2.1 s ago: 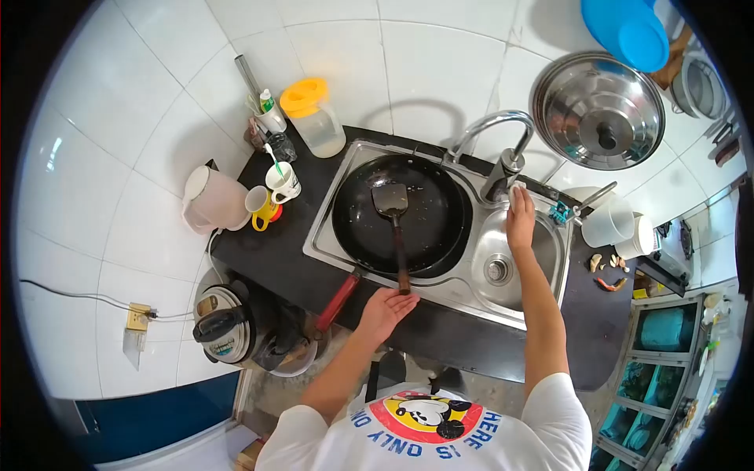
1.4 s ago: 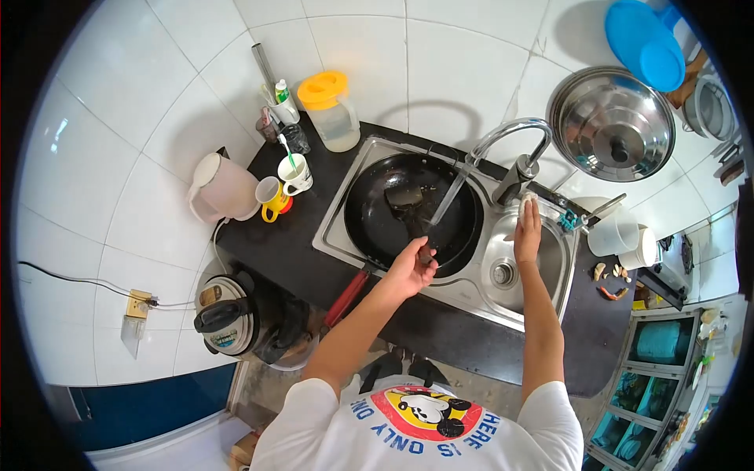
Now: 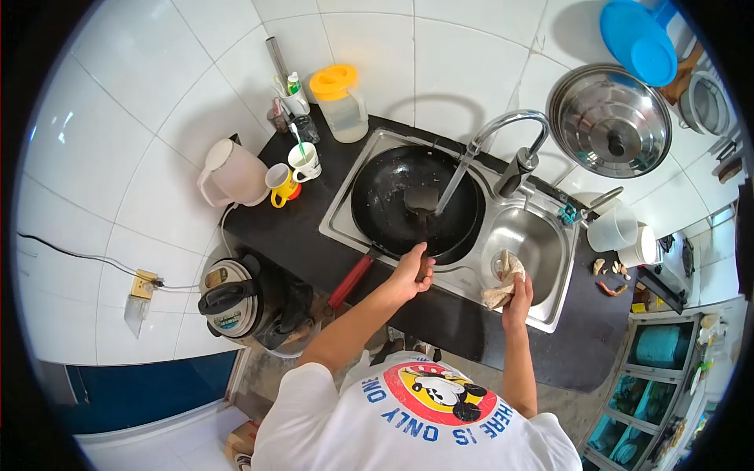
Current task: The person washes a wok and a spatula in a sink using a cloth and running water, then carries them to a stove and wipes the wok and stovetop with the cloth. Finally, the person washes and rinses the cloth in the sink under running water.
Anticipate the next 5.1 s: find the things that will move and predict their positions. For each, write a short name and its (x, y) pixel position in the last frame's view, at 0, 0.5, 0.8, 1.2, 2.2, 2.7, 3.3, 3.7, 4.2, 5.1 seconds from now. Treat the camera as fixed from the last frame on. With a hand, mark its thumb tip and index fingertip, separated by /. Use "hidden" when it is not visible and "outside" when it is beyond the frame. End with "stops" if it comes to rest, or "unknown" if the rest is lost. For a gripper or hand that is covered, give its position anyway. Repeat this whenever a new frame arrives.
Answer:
metal spatula with wooden handle: (423, 225) (435, 233) (409, 231) (426, 226) (373, 221) (358, 234) (356, 230) (354, 233) (354, 224) (355, 224)
beige dishcloth: (503, 281) (508, 286) (509, 286) (519, 290) (457, 222) (463, 218) (432, 225) (445, 205) (394, 237) (453, 205)
left hand: (426, 247)/(430, 262) (431, 255)/(434, 268) (414, 280)/(403, 274) (410, 257)/(406, 249) (336, 285)/(330, 278) (333, 300)/(324, 293) (341, 298)/(330, 293) (338, 296)/(328, 288) (334, 286)/(324, 278) (335, 286)/(325, 276)
right hand: (521, 274)/(514, 265) (525, 282)/(518, 272) (526, 281)/(517, 271) (538, 288)/(528, 278) (477, 214)/(466, 206) (465, 205)/(447, 195) (435, 219)/(438, 213) (449, 218)/(443, 207) (407, 258)/(394, 246) (461, 232)/(454, 216)

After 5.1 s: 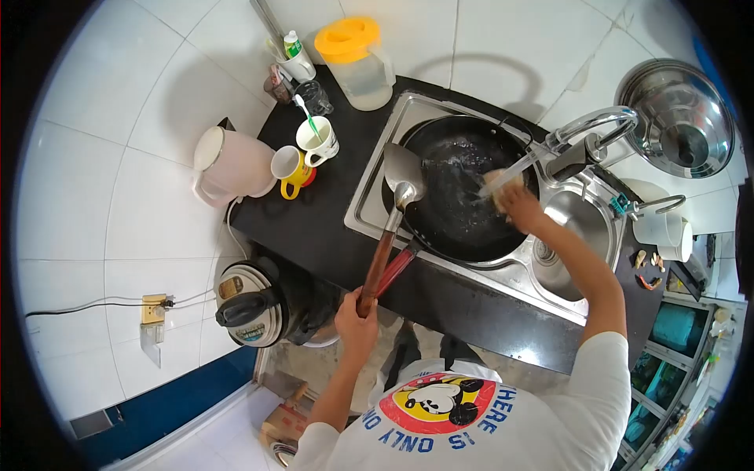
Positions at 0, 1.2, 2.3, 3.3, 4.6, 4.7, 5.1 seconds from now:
metal spatula with wooden handle: (392, 221) (396, 220) (395, 220) (384, 223) (528, 325) stops
beige dishcloth: (501, 186) (490, 220) (508, 199) (486, 183) (493, 193) stops
left hand: (375, 302)/(362, 291) (374, 301)/(361, 290) (374, 301)/(361, 293) (369, 302)/(356, 291) (500, 369)/(489, 361) (501, 369)/(490, 361) (423, 312)/(415, 304)
right hand: (510, 218)/(501, 199) (501, 247)/(491, 237) (506, 230)/(508, 214) (502, 170)/(488, 166) (512, 180)/(493, 175) (510, 178)/(491, 172) (495, 190)/(492, 183)

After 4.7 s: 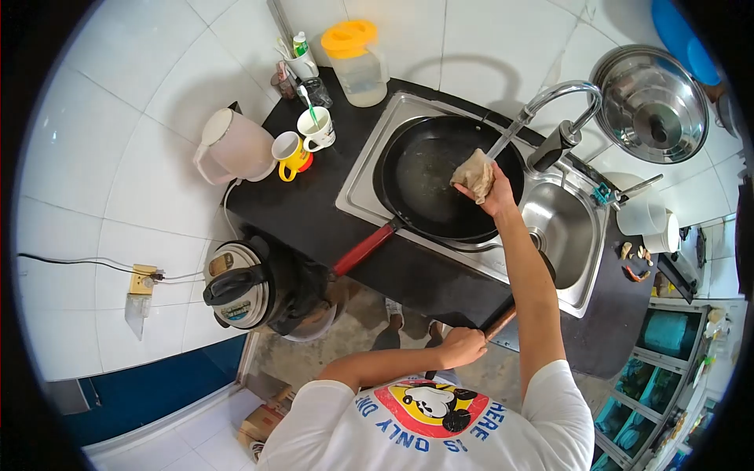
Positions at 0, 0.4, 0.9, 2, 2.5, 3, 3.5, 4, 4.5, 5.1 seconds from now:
black wok with red handle: (448, 180) (448, 180) (453, 179) (450, 152) (449, 154) (447, 175) (447, 177) stops
beige dishcloth: (474, 175) (470, 176) (489, 195) (496, 198) (481, 181) (466, 190) (466, 151) (418, 199) (490, 163) (466, 153)
left hand: (487, 352)/(475, 344) (407, 281)/(399, 273) (388, 259)/(386, 252) (371, 235)/(371, 229) (380, 239)/(377, 231) (381, 249)/(378, 242) stops
right hand: (491, 162)/(473, 158) (476, 173)/(474, 168) (502, 195)/(499, 190) (513, 192)/(504, 190) (493, 162)/(485, 165) (466, 223)/(454, 203) (467, 178)/(457, 161) (429, 226)/(411, 209) (492, 191)/(485, 173) (460, 184)/(454, 163)

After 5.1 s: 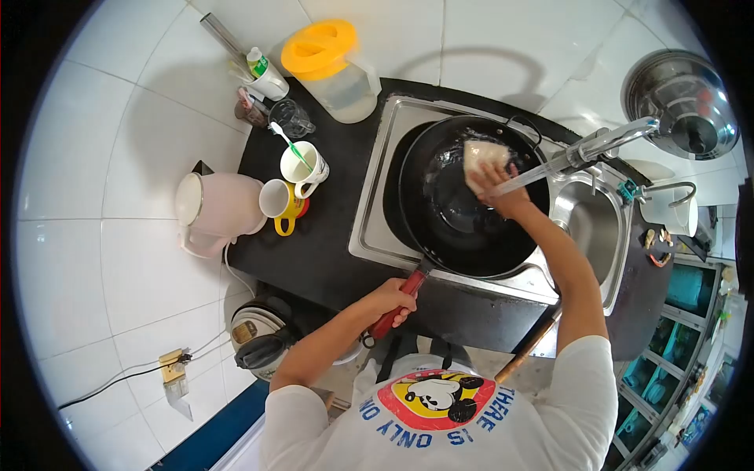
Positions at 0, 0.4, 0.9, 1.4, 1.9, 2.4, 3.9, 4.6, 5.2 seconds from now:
black wok with red handle: (472, 198) (474, 195) (473, 196) (475, 197) (477, 198) (477, 200) (484, 216) (477, 208) (503, 219)
beige dishcloth: (484, 161) (460, 234) (476, 135) (500, 240) (476, 144) (481, 247) (568, 220) (579, 203) (584, 207)
left hand: (417, 308)/(412, 298) (415, 307)/(411, 298) (417, 308)/(413, 300) (416, 307)/(412, 298) (421, 310)/(417, 300) (420, 309)/(415, 301) (414, 331)/(410, 311) (418, 326)/(412, 313) (433, 341)/(424, 327)
right hand: (482, 199)/(472, 175) (474, 264)/(455, 255) (474, 168)/(468, 140) (502, 267)/(489, 255) (471, 175)/(465, 150) (486, 259)/(481, 253) (581, 203)/(576, 203) (594, 187)/(580, 188) (604, 195)/(589, 192)

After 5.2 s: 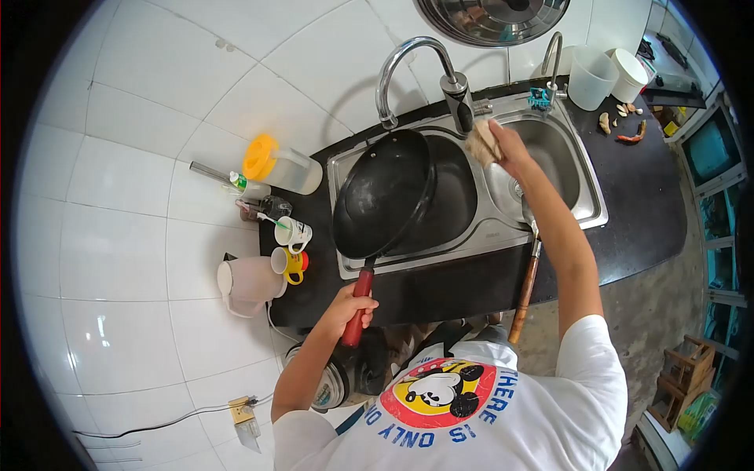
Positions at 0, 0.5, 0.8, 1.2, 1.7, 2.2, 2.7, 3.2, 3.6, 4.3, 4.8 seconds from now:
black wok with red handle: (384, 195) (405, 203) (406, 199) (396, 191) (395, 205) (389, 207) (384, 197) (373, 192) (364, 194) (364, 192) (390, 202)
beige dishcloth: (482, 144) (484, 182) (470, 184) (405, 208) (438, 138) (489, 163) (436, 170) (431, 195) (431, 207) (483, 180) (476, 110)
left hand: (377, 305)/(367, 297) (376, 319)/(376, 311) (371, 317)/(374, 310) (374, 318)/(373, 311) (370, 318)/(367, 310) (366, 325)/(362, 313) (382, 302)/(375, 292) (363, 295)/(354, 286) (332, 288)/(328, 279) (319, 286)/(316, 277) (376, 308)/(371, 300)
right hand: (490, 120)/(479, 129) (489, 159)/(479, 164) (483, 171)/(472, 168) (406, 240)/(394, 216) (430, 132)/(434, 136) (507, 149)/(491, 146) (445, 148)/(436, 152) (421, 185)/(426, 193) (426, 193)/(429, 202) (488, 158)/(484, 163) (477, 116)/(480, 102)

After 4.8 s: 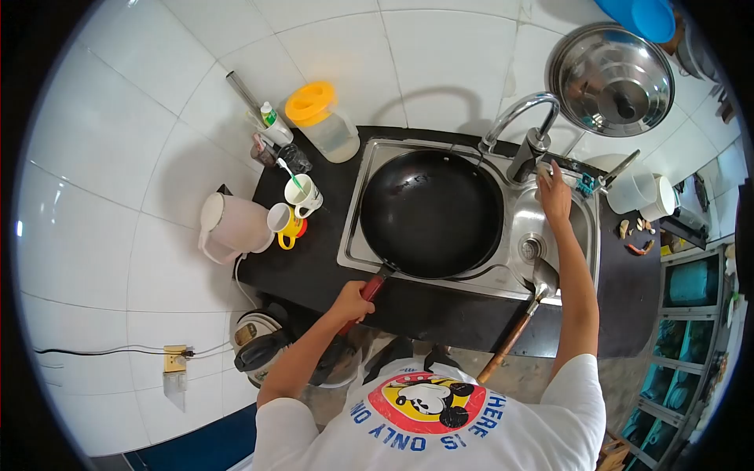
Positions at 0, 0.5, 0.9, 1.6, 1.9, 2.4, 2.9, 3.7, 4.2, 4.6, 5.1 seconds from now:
beige dishcloth: (543, 172) (538, 196) (505, 216) (461, 208) (454, 191) (468, 230) (425, 180) (461, 209) (444, 196) (459, 196) (457, 204)
left hand: (374, 309)/(371, 300) (383, 303)/(380, 295) (381, 296)/(377, 288) (381, 296)/(377, 288) (382, 296)/(377, 288) (380, 296)/(376, 290) (379, 292)/(373, 282) (381, 295)/(377, 287) stops
right hand: (542, 178)/(549, 166) (537, 201)/(545, 182) (527, 200)/(517, 196) (476, 191)/(462, 192) (456, 191)/(455, 189) (478, 248)/(458, 240) (424, 199)/(419, 178) (479, 198)/(464, 197) (469, 190)/(450, 183) (482, 191)/(466, 182) (472, 190)/(459, 190)

